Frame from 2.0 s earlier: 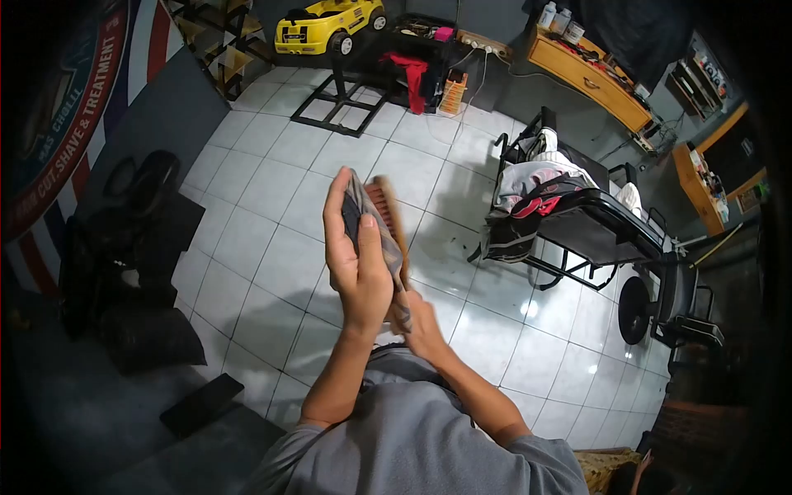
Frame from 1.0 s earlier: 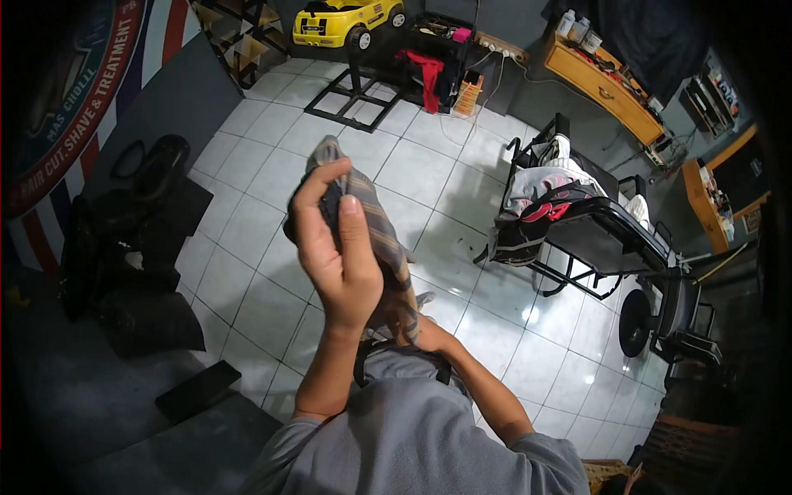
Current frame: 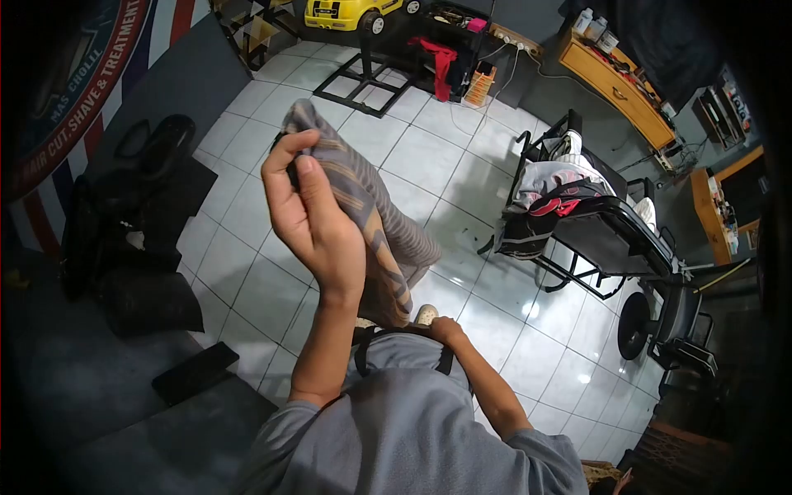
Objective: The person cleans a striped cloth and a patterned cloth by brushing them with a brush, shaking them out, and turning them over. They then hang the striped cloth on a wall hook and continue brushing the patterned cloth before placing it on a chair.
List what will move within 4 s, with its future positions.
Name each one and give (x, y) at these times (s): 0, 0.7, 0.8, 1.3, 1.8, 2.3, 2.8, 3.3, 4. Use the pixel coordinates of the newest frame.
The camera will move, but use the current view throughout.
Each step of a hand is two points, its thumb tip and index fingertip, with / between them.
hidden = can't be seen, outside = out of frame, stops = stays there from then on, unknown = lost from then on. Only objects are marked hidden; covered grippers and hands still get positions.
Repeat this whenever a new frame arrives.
grey and gold striped cloth: (379, 223) (404, 211) (399, 205) (409, 249) (412, 257) (443, 253) (437, 269) (425, 241) (407, 225)
wooden hand brush: hidden hidden hidden (455, 245) (517, 206) (525, 192) (504, 203) (484, 214) (444, 287)
left hand: (302, 160)/(308, 136) (355, 151)/(358, 111) (346, 147)/(350, 112) (385, 189)/(397, 160) (378, 219)/(376, 213) (416, 216)/(404, 224) (459, 200)/(465, 204) (417, 214)/(435, 183) (384, 199)/(405, 183)
right hand: (421, 328)/(433, 330) (432, 286)/(420, 299) (414, 302)/(412, 308) (440, 292)/(454, 290) (470, 263)/(483, 259) (514, 242)/(519, 240) (416, 305)/(420, 307) (482, 257)/(463, 282) (447, 294)/(448, 313)

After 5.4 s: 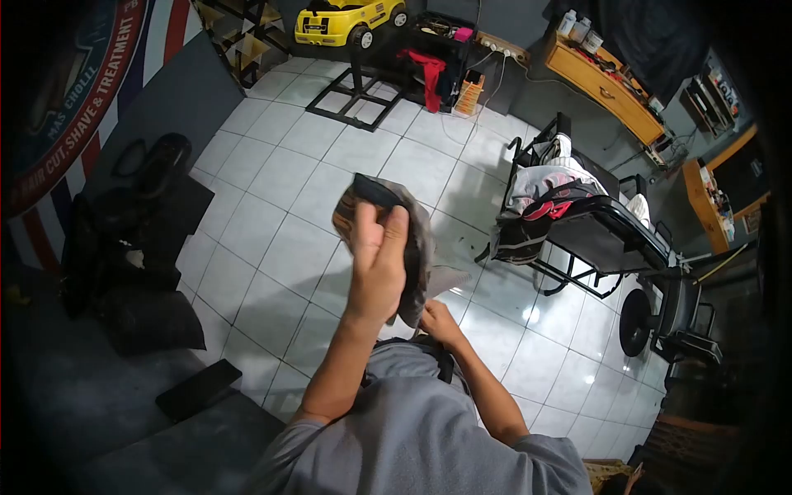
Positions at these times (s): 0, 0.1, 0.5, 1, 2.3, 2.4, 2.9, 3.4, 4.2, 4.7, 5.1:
grey and gold striped cloth: (410, 247) (404, 255) (391, 264) (382, 248) (380, 219) (383, 212) (372, 217) (376, 252) (384, 308) (388, 236) (380, 282)
wooden hand brush: hidden hidden (421, 267) hidden (449, 242) (476, 224) (422, 305) (461, 212) (449, 273) (576, 240) (462, 331)
left hand: (397, 209)/(398, 193) (382, 202)/(382, 183) (362, 212)/(360, 192) (351, 182)/(348, 163) (354, 198)/(324, 165) (369, 199)/(333, 167) (362, 197)/(327, 165) (425, 259)/(409, 224) (315, 304)/(318, 293) (323, 256)/(285, 229) (324, 368)/(332, 358)
right hand: (413, 306)/(412, 313) (420, 323)/(427, 323) (441, 293)/(439, 310) (420, 324)/(432, 330) (460, 282)/(449, 298) (466, 276)/(447, 289) (429, 315)/(436, 326) (419, 283)/(430, 268) (473, 302)/(474, 296) (536, 257)/(545, 250) (473, 362)/(468, 359)

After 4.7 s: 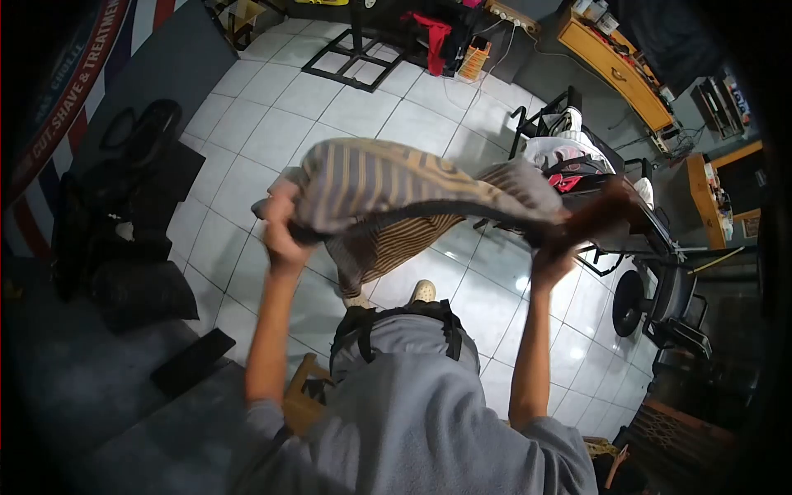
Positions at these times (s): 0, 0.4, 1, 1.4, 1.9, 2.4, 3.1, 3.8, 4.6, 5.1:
grey and gold striped cloth: (402, 198) (382, 246) (395, 266) (416, 220) (385, 262) (417, 204) (407, 266) (397, 302) (395, 304) (411, 246)
wooden hand brush: (594, 217) (466, 300) (470, 228) (554, 240) (455, 292) (575, 301) (501, 285) (452, 323) (463, 283) (548, 224)
left hand: (328, 218)/(287, 189) (323, 337)/(330, 326) (301, 252)/(303, 228) (311, 236)/(306, 201) (319, 300)/(317, 294) (300, 201)/(293, 181) (313, 316)/(313, 306) (346, 348)/(336, 354) (333, 316)/(333, 314) (310, 236)/(315, 230)
right hand: (553, 230)/(562, 223) (477, 332)/(471, 329) (483, 272)/(482, 262) (527, 260)/(530, 246) (472, 325)/(474, 318) (542, 252)/(547, 242) (498, 334)/(494, 331) (462, 352)/(465, 353) (464, 311)/(469, 315) (515, 246)/(515, 237)

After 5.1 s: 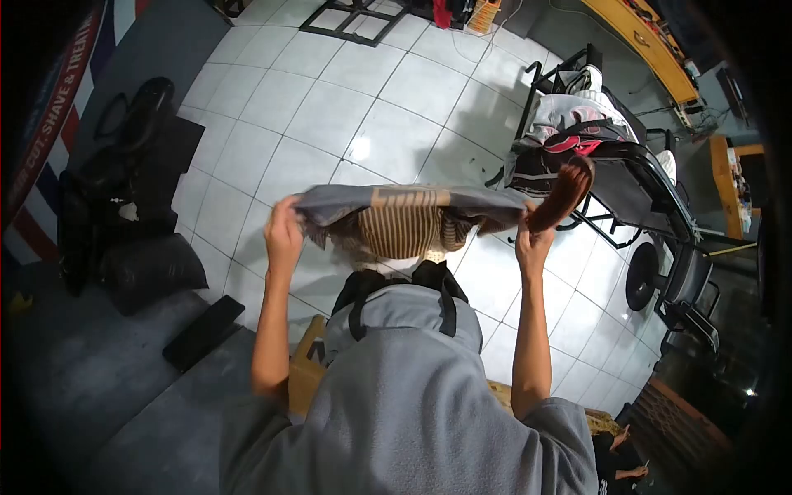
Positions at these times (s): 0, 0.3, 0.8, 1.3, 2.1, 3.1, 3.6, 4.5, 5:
grey and gold striped cloth: (402, 217) (395, 233) (382, 255) (391, 236) (422, 237) (432, 192) (431, 130) (373, 184) (418, 199)
wooden hand brush: (562, 196) (487, 248) (479, 269) (588, 196) (518, 180) (490, 172) (431, 243) (412, 203) (493, 186)
left hand: (292, 210)/(298, 202) (331, 294)/(329, 285) (314, 309)/(317, 298) (260, 208)/(265, 196) (359, 219)/(368, 215) (417, 155)/(426, 141) (397, 69)/(404, 59) (269, 86)/(318, 56) (377, 94)/(402, 101)
right hand: (523, 218)/(524, 207) (505, 273)/(504, 263) (482, 314)/(487, 313) (536, 223)/(536, 216) (498, 213)/(493, 222) (496, 229)/(476, 237) (438, 256)/(443, 253) (430, 232)/(433, 239) (502, 228)/(484, 244)

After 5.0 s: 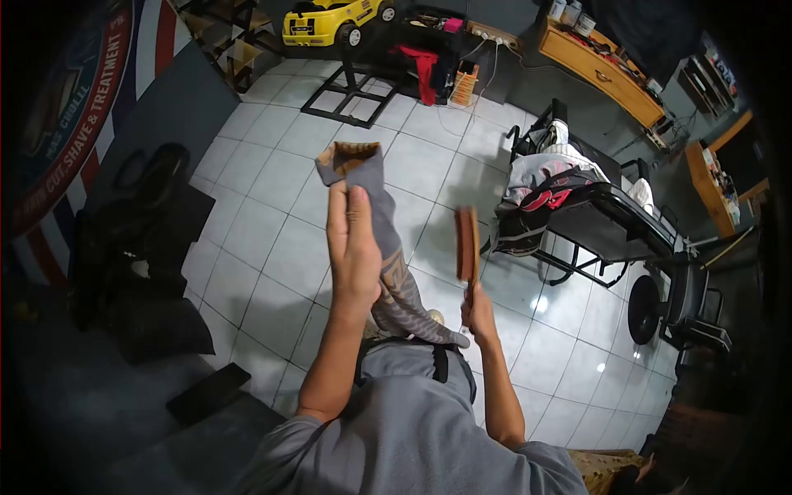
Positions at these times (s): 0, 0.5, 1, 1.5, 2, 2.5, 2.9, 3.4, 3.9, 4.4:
grey and gold striped cloth: (389, 254) (404, 253) (414, 250) (387, 249) (407, 262) (345, 284) (384, 280) (323, 278) (359, 271) (345, 251)
wooden hand brush: (469, 249) (421, 291) (460, 255) (417, 287) (466, 242) (449, 246) (438, 249) (411, 313) (417, 224) (424, 315)
left hand: (357, 185)/(374, 188) (371, 173)/(386, 176) (401, 187)/(401, 182) (356, 198)/(362, 193) (407, 227)/(412, 228) (272, 249)/(285, 239) (361, 211)/(369, 214) (233, 214)/(238, 199) (334, 217)/(351, 203) (310, 190)/(321, 171)
right hand: (480, 283)/(466, 300) (432, 302)/(433, 309) (470, 292)/(457, 305) (433, 304)/(437, 310) (478, 282)/(464, 300) (443, 325)/(454, 327) (457, 285)/(449, 303) (422, 318)/(431, 325) (443, 266)/(431, 295) (430, 320)/(439, 332)

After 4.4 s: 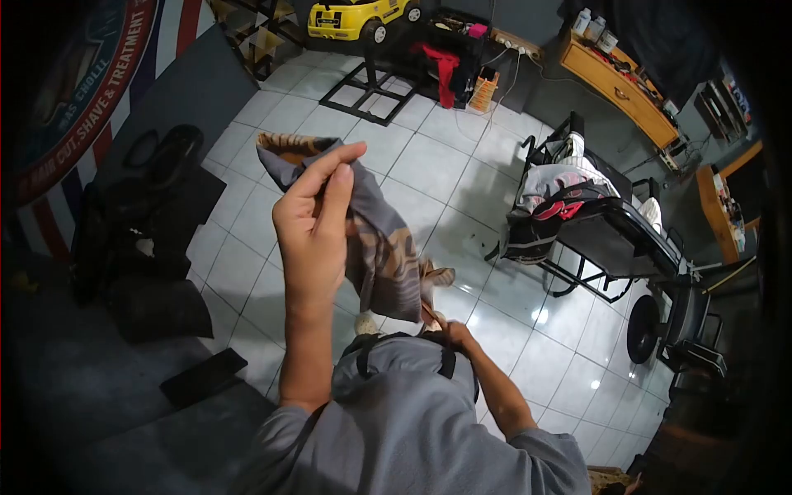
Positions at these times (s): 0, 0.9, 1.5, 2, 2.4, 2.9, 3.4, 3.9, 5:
grey and gold striped cloth: (375, 235) (364, 240) (391, 234) (331, 243) (376, 257) (391, 277) (424, 277) (413, 263) (387, 273)
wooden hand brush: (431, 314) (419, 304) (472, 202) (458, 209) (448, 213) (431, 207) (507, 191) (433, 318) (463, 322)
left hand: (347, 172)/(358, 154) (312, 190)/(331, 177) (336, 200)/(348, 173) (264, 213)/(272, 188) (370, 234)/(390, 228) (365, 282)/(370, 267) (414, 237)/(414, 248) (420, 176)/(414, 211) (353, 191)/(362, 225)
right hand: (436, 319)/(443, 332) (430, 318)/(433, 322) (468, 261)/(444, 281) (450, 326)/(460, 339) (418, 290)/(431, 264) (439, 280)/(451, 273) (497, 247)/(483, 270) (435, 319)/(441, 324) (465, 328)/(472, 338)

